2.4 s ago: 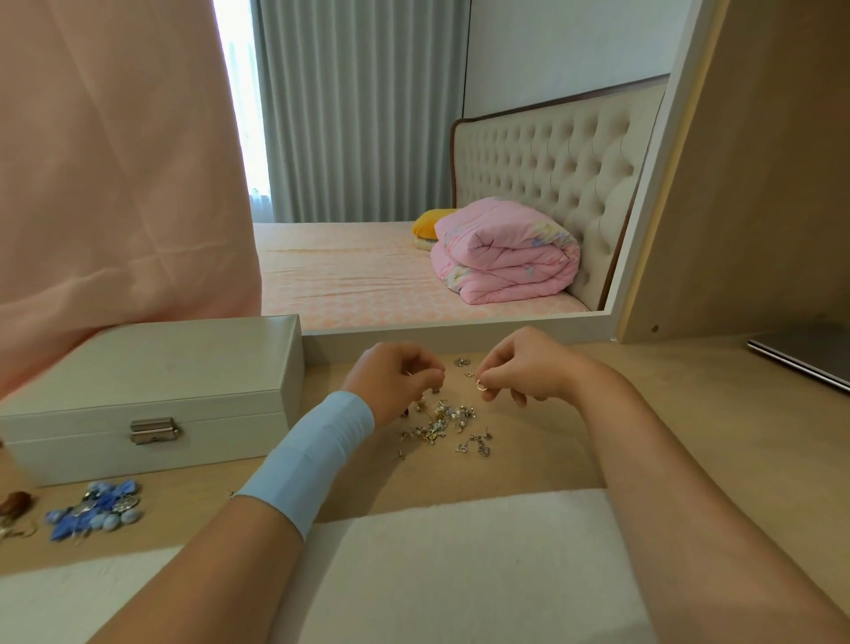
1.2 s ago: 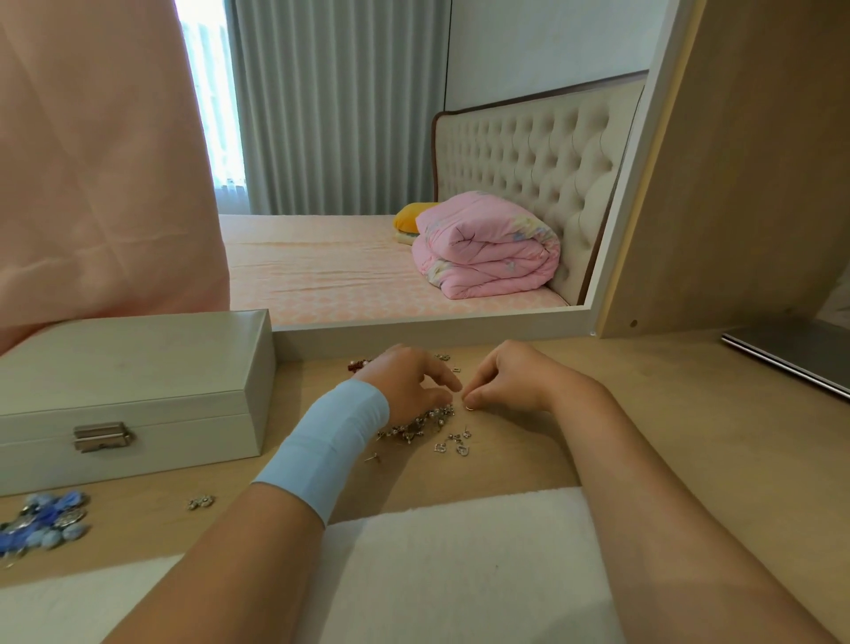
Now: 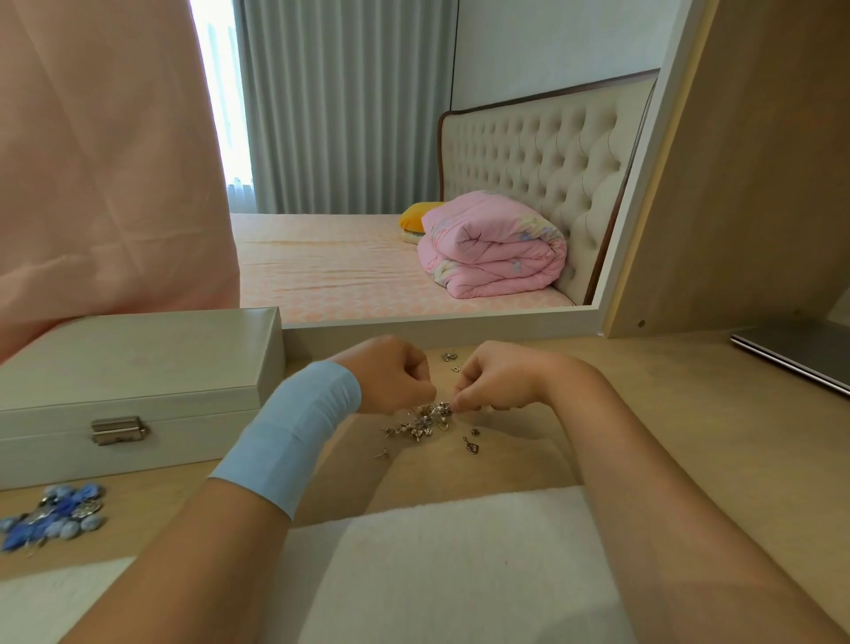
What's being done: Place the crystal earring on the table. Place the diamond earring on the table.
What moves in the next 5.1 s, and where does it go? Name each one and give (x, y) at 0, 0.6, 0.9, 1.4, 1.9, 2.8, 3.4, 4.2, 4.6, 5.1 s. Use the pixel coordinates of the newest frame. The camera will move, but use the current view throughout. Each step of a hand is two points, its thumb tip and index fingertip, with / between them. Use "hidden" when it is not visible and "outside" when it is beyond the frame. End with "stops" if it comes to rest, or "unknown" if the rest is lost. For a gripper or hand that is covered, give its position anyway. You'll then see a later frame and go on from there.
small silver earring: (471, 446) (466, 451) (454, 410) (434, 339) (437, 331) hidden hidden (371, 377) stops
left hand: (427, 392)/(419, 397) (419, 369)/(415, 375) (420, 368)/(417, 377) (431, 333)/(436, 339) (433, 319)/(438, 327) (428, 398)/(441, 405) (436, 364)/(439, 351) (390, 359)/(406, 355) (391, 345)/(386, 349) (372, 358)/(373, 369)
right hand: (448, 405)/(456, 409) (460, 455)/(465, 431) (462, 460)/(464, 441) (432, 343)/(436, 333) (437, 328)/(439, 333) (452, 391)/(446, 384) (433, 354)/(435, 367) (442, 411)/(438, 405) (442, 373)/(436, 365) (425, 375)/(412, 372)

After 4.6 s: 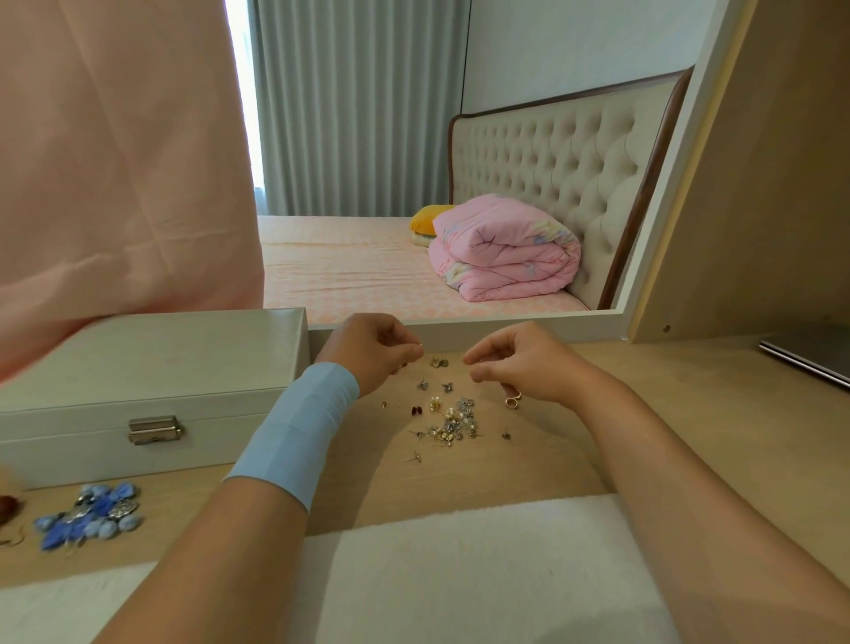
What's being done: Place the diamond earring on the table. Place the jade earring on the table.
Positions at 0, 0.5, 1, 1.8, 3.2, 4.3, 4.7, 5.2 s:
gold pearl earring: (434, 405) (434, 405) (434, 405) (434, 405) (434, 405) (415, 337) (408, 351) (341, 383)
gold pearl earring: hidden hidden hidden hidden hidden hidden (443, 419) (424, 370)
left hand: (420, 348)/(416, 351) (399, 360)/(400, 371) (389, 375)/(388, 379) (370, 366)/(387, 360) (389, 342)/(391, 352) (410, 341)/(409, 338) (401, 351)/(398, 352) (399, 328)/(416, 329)
right hand: (472, 376)/(466, 369) (452, 378)/(439, 375) (416, 371)/(414, 368) (404, 379)/(395, 386) (429, 362)/(415, 341) (424, 343)/(417, 342) (438, 420)/(431, 410) (423, 358)/(413, 360)

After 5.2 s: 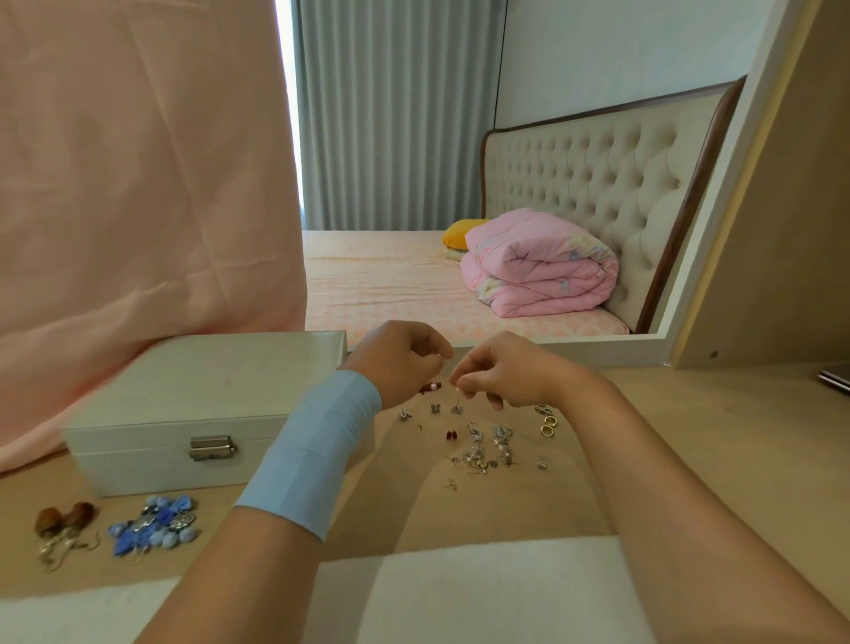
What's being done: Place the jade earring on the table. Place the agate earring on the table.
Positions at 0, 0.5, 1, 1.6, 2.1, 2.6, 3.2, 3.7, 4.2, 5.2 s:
gold pearl earring: (381, 411) (275, 468) (265, 510) (252, 566) stops
gold pearl earring: (458, 393) (380, 433) (358, 490) (349, 512) (277, 537) stops
dark red stud earrings: (452, 436) (452, 436) (452, 436) (452, 436) (452, 436) (452, 436) (452, 436) (440, 449) (427, 463) (416, 467)
left hand: (436, 355)/(453, 356) (290, 442)/(294, 443) (312, 546)/(311, 549) (295, 501)/(311, 498) (215, 478)/(236, 474) (255, 539)/(262, 525) (412, 424)/(434, 428) (450, 429)/(458, 433) (423, 449)/(433, 452) (424, 374)/(433, 365)
right hand: (459, 383)/(449, 385) (371, 426)/(368, 429) (348, 512)/(340, 495) (333, 535)/(319, 500) (265, 550)/(261, 539) (251, 552)/(250, 543) (482, 424)/(477, 419) (483, 449)/(466, 437) (477, 430)/(474, 424) (458, 402)/(452, 396)

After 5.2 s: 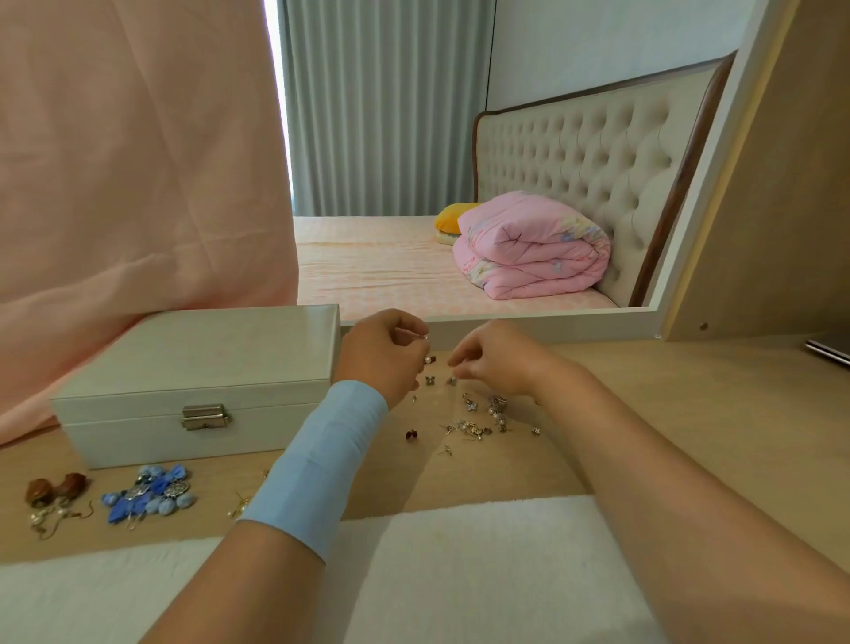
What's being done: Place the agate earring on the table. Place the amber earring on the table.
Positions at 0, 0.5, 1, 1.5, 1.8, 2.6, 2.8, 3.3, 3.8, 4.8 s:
silver crystal earring: hidden (466, 370) (430, 420) (386, 481) (373, 492) stops
left hand: (418, 343)/(427, 334) (441, 361)/(445, 359) (403, 426)/(408, 436) (362, 473)/(363, 479) (360, 472)/(365, 467) (392, 392)/(417, 376) (398, 391)/(418, 399) (428, 380)/(438, 386) (449, 464)/(464, 448) (470, 354)/(462, 343)
right hand: (453, 373)/(446, 367) (467, 380)/(466, 381) (434, 468)/(418, 436) (388, 476)/(391, 477) (387, 466)/(385, 464) (450, 440)/(447, 445) (469, 419)/(469, 428) (504, 461)/(498, 456) (484, 414)/(479, 411) (465, 341)/(464, 350)

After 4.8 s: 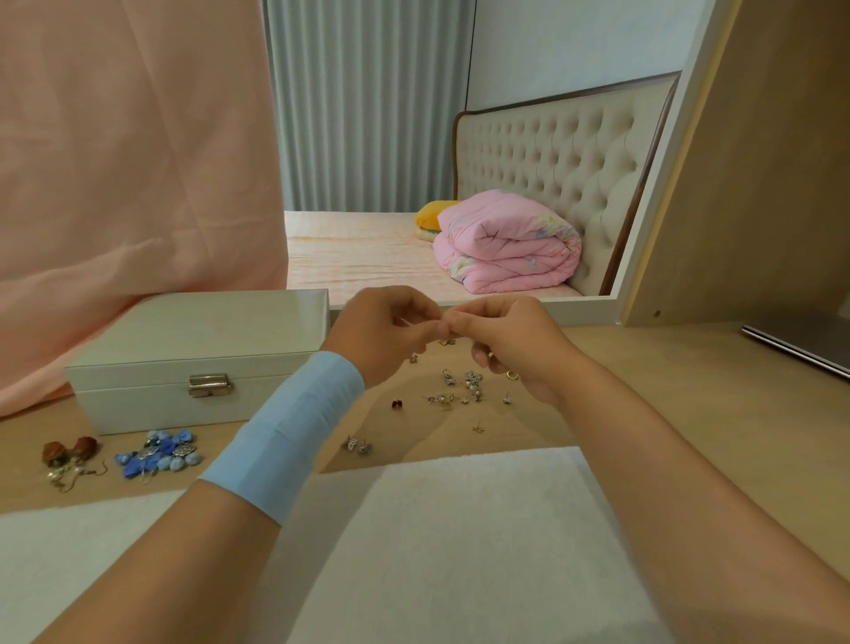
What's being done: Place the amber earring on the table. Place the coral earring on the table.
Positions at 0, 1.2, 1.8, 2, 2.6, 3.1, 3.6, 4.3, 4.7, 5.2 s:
small amber bead earring: (445, 316) (527, 426) (518, 428) (528, 426) stops
left hand: (450, 327)/(443, 318) (488, 396)/(492, 397) (521, 415)/(523, 400) (470, 353)/(474, 350) (451, 349)/(454, 333) (430, 345)/(432, 337) (405, 371)/(416, 377) (389, 369)/(399, 371) (399, 371)/(410, 366) (436, 382)/(442, 368)
right hand: (446, 317)/(444, 326) (522, 430)/(530, 422) (530, 430)/(513, 394) (526, 384)/(518, 376) (468, 356)/(473, 358) (446, 353)/(437, 347) (463, 398)/(453, 393) (428, 376)/(423, 376) (436, 374)/(423, 370) (440, 382)/(441, 383)

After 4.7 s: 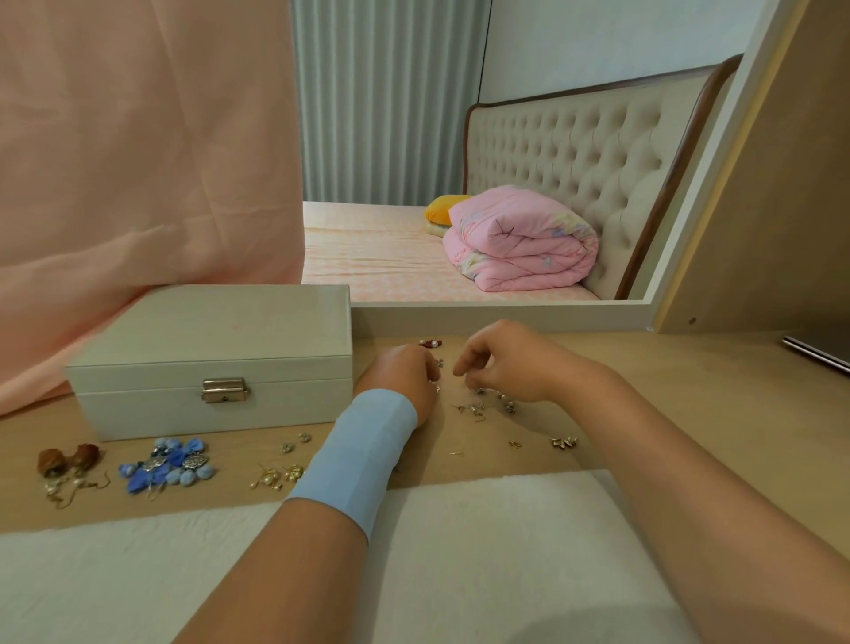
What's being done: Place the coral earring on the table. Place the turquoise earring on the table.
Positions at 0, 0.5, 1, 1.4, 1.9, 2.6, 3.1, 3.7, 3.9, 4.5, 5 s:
small silver stud earring: hidden (474, 395) (481, 386) (443, 413) (443, 430) stops
left hand: (425, 376)/(437, 372) (468, 390)/(474, 375) (444, 412)/(452, 414) (426, 405)/(428, 391) (407, 364)/(440, 372) (443, 409)/(449, 411) (486, 342)/(484, 346) (483, 360)/(485, 363) (466, 408)/(467, 399) (453, 404)/(459, 397) (463, 389)/(478, 389)
right hand: (467, 381)/(453, 377) (471, 390)/(474, 392) (478, 378)/(479, 382) (439, 407)/(432, 404) (454, 424)/(447, 417) (504, 402)/(496, 395) (485, 358)/(480, 354) (483, 367)/(483, 373) (482, 393)/(484, 395) (496, 412)/(492, 407) (517, 419)/(522, 420)

